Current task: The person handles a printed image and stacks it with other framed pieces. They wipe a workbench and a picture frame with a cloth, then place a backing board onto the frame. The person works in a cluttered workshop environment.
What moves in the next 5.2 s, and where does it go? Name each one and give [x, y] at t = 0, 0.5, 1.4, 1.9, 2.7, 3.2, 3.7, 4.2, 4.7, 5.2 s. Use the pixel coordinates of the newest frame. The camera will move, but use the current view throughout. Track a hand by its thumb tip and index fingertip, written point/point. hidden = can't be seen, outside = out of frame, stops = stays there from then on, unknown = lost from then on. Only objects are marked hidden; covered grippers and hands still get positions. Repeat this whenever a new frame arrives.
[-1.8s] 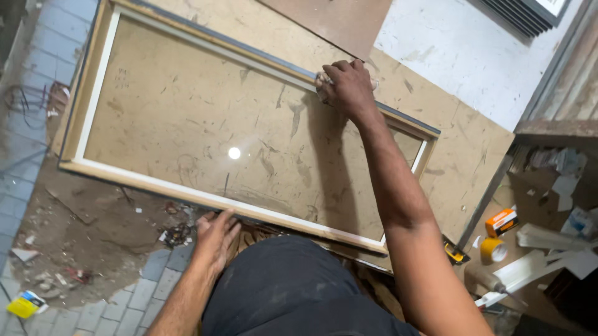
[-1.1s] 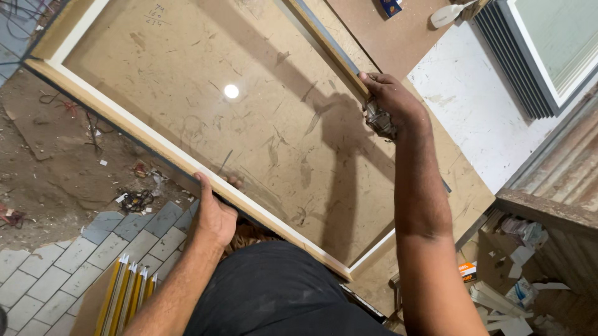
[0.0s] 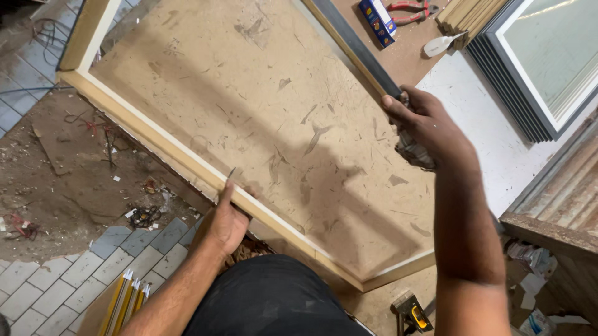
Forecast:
wooden picture frame with glass: [257, 107] [289, 164] [363, 228] [362, 234] [308, 201] [297, 206] [352, 245] [335, 197] [338, 134] [333, 165]
plaid cloth: [413, 149] [412, 206] [500, 305] [499, 327] [492, 300] [487, 281] [410, 298] [322, 274] [309, 241] [293, 264]
left hand: [230, 183]/[242, 180] [293, 186]/[289, 192] [352, 220]/[327, 205] [346, 230]/[325, 217] [290, 211]/[245, 174] [164, 145]/[135, 130] [351, 262]/[388, 240] [380, 222]/[404, 183] [392, 114]/[392, 69] [371, 145]/[378, 111]
right hand: [381, 99]/[384, 107] [366, 210]/[410, 192] [579, 264]/[534, 271] [560, 270]/[521, 296] [399, 197]/[395, 225] [399, 213]/[398, 234] [444, 280]/[428, 272] [353, 254]/[354, 251] [336, 212]/[321, 208] [309, 238]/[295, 237]

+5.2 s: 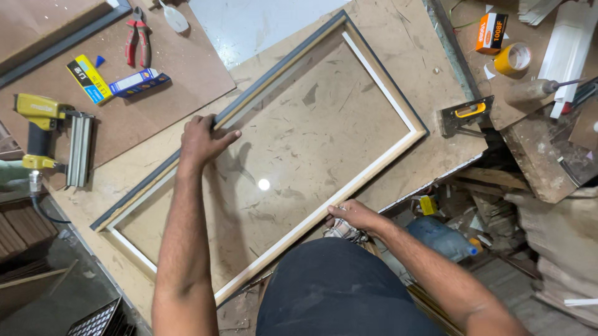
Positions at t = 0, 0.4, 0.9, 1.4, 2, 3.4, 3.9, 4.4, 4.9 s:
wooden picture frame with glass: [266, 161] [262, 176] [241, 198] [238, 191] [240, 206] stops
plaid cloth: [344, 230] [341, 239] [347, 236] [264, 111] [264, 116] hidden hidden hidden [221, 69]
brown backing board with black printed face: [95, 320] [95, 320] [95, 320] [95, 320] [95, 320] [95, 320] outside outside outside
left hand: [246, 134]/[217, 113] [258, 137]/[230, 114] [272, 176]/[233, 143] [300, 252]/[273, 230] [298, 248]/[271, 233] outside outside outside outside
right hand: [326, 208]/[323, 217] [328, 216]/[324, 228] [322, 232]/[332, 235] [243, 132]/[238, 105] [229, 141]/[232, 123] [172, 322]/[157, 314] [182, 324]/[172, 319] outside outside

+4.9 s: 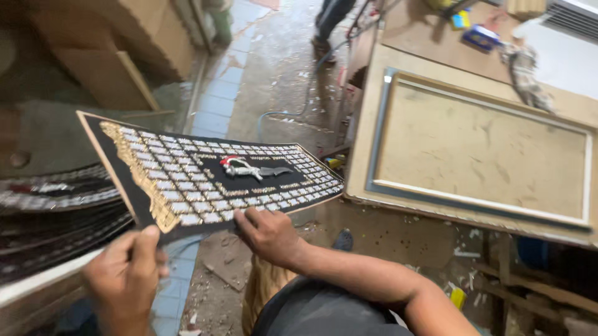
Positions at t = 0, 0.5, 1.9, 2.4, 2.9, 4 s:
brown backing board with black printed face: [234, 175] [411, 243] [493, 161] [480, 164] [487, 154] [478, 160]
left hand: [151, 231]/[160, 239] [271, 253]/[260, 240] [396, 144]/[393, 134] [389, 146]/[388, 139] [393, 143]/[391, 136] [397, 142]/[386, 133]
right hand: [233, 234]/[234, 211] [456, 281]/[460, 275] [577, 231]/[569, 229] [554, 225]/[549, 228] [565, 225]/[559, 226] [551, 224]/[551, 241]

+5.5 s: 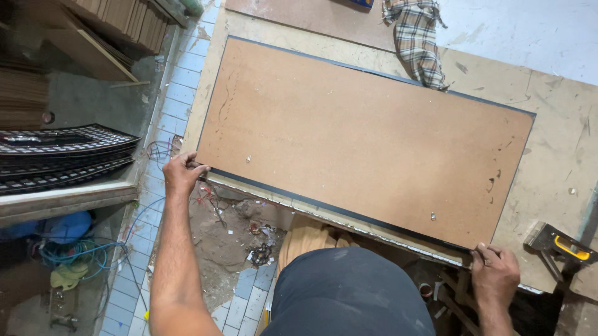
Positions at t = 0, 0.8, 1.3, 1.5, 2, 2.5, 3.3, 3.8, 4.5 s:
plaid cloth: [416, 39] [416, 39] [416, 39] [416, 39] [416, 39] [418, 28] [455, 37] stops
brown backing board with black printed face: [360, 145] [326, 154] [317, 145] [316, 145] [325, 155] [325, 159] [327, 150] [331, 140] [325, 139]
left hand: [212, 164]/[200, 148] [220, 106]/[215, 99] [241, 70]/[237, 77] [242, 60]/[237, 72] [243, 61]/[238, 57] [245, 62]/[238, 53] [247, 59]/[239, 46] [220, 137]/[212, 126] [205, 175]/[201, 164]
right hand: [472, 251]/[479, 245] [502, 190]/[521, 187] [523, 134]/[540, 135] [524, 134]/[537, 133] [523, 130]/[532, 116] [414, 68]/[428, 59] [416, 91]/[420, 86] [457, 186]/[467, 181] [480, 254]/[490, 248]

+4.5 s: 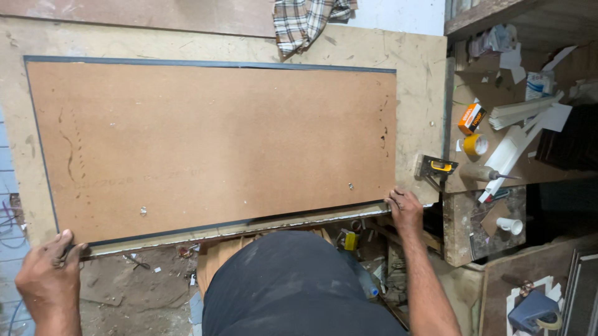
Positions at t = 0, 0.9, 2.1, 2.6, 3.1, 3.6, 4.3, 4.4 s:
brown backing board with black printed face: [220, 145] [230, 138] [226, 146] [211, 141] [211, 146] [198, 152] [205, 159] [207, 159]
left hand: [80, 248]/[67, 237] [295, 208]/[290, 192] [269, 216]/[263, 201] [189, 223]/[188, 209] [87, 228]/[52, 227] [79, 234]/[75, 233] [90, 231]/[71, 224] [89, 229]/[68, 219]
right hand: [386, 197]/[391, 190] [276, 76]/[282, 62] [263, 73]/[260, 61] [203, 68]/[203, 62] [153, 69]/[143, 59] [77, 73]/[68, 59] [46, 80]/[15, 65] [48, 83]/[16, 73]

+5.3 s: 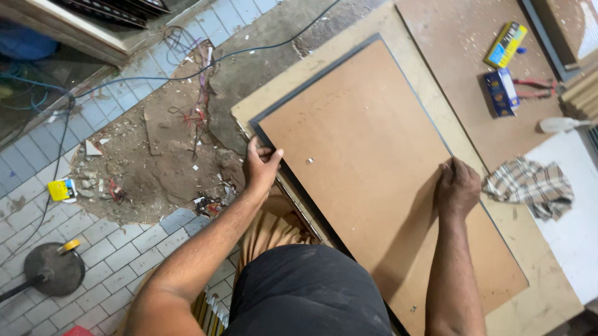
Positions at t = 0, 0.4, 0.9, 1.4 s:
left hand: [283, 148]/[257, 131] [363, 280]/[347, 260] [377, 284]/[374, 280] [389, 307]/[381, 306]
right hand: [443, 163]/[453, 156] [491, 228]/[498, 224] [491, 229]/[499, 227] [509, 254]/[513, 252]

